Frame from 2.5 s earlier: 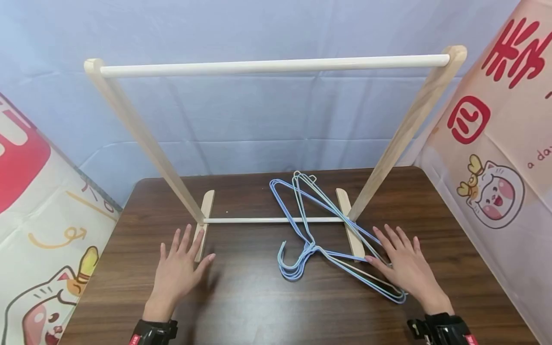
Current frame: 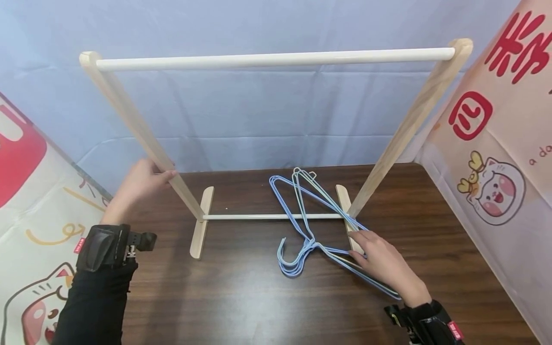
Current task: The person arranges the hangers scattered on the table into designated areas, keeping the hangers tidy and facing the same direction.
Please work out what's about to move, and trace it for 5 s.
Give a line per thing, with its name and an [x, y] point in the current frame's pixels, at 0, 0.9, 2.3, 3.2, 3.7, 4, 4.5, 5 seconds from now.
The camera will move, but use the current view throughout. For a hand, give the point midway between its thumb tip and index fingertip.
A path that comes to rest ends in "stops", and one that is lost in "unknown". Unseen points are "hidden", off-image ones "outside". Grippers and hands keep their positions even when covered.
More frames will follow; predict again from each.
blue wire hanger: [329, 238] [329, 238] [328, 228] [318, 224] [301, 211] [290, 200] [271, 185] [253, 168]
right hand: [354, 243] [326, 249] [330, 236] [324, 214] [307, 200] [296, 191] [276, 171] [255, 155]

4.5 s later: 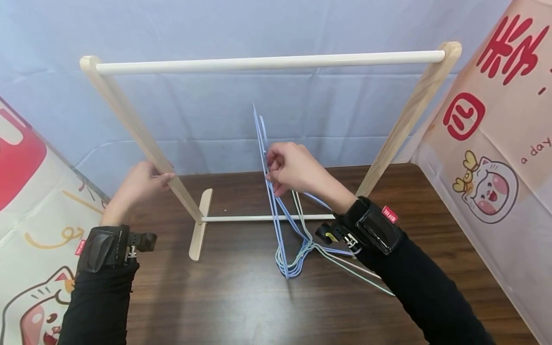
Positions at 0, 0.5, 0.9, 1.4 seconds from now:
blue wire hanger: [269, 186] [251, 169] [238, 160] [227, 153]
right hand: [274, 172] [254, 157] [241, 146] [227, 143]

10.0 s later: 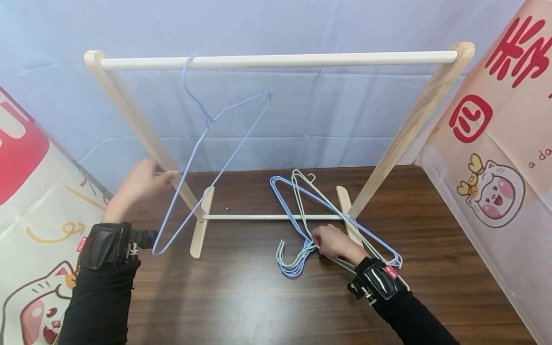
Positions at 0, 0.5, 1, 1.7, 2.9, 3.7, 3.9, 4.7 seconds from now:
mint green wire hanger: [327, 239] [327, 235] [326, 229] [323, 223] [313, 217] [301, 203] [301, 200] [292, 185]
right hand: [329, 247] [327, 240] [325, 231] [324, 220] [322, 207] [309, 194] [308, 191] [298, 177]

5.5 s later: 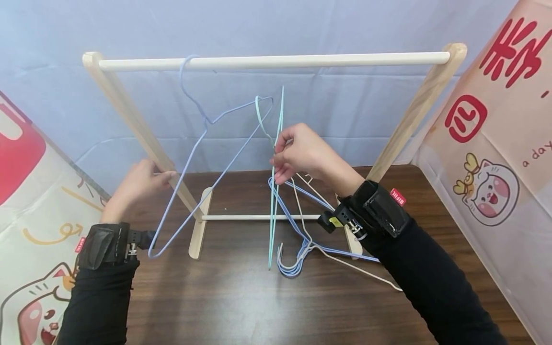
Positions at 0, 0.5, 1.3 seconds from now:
mint green wire hanger: [276, 167] [265, 156] [249, 142]
right hand: [280, 160] [268, 150] [251, 140]

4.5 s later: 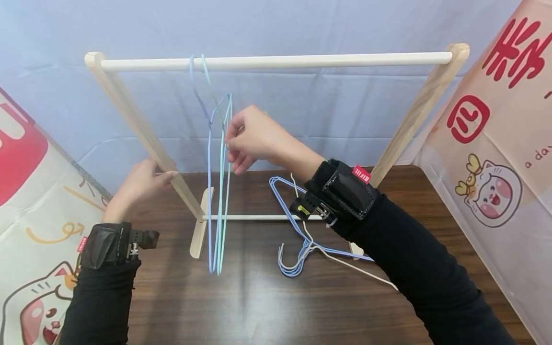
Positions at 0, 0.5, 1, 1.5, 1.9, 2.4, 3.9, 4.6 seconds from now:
right hand: [237, 148] [249, 153] [267, 161] [286, 171] [297, 178] [312, 189] [326, 241] [328, 248]

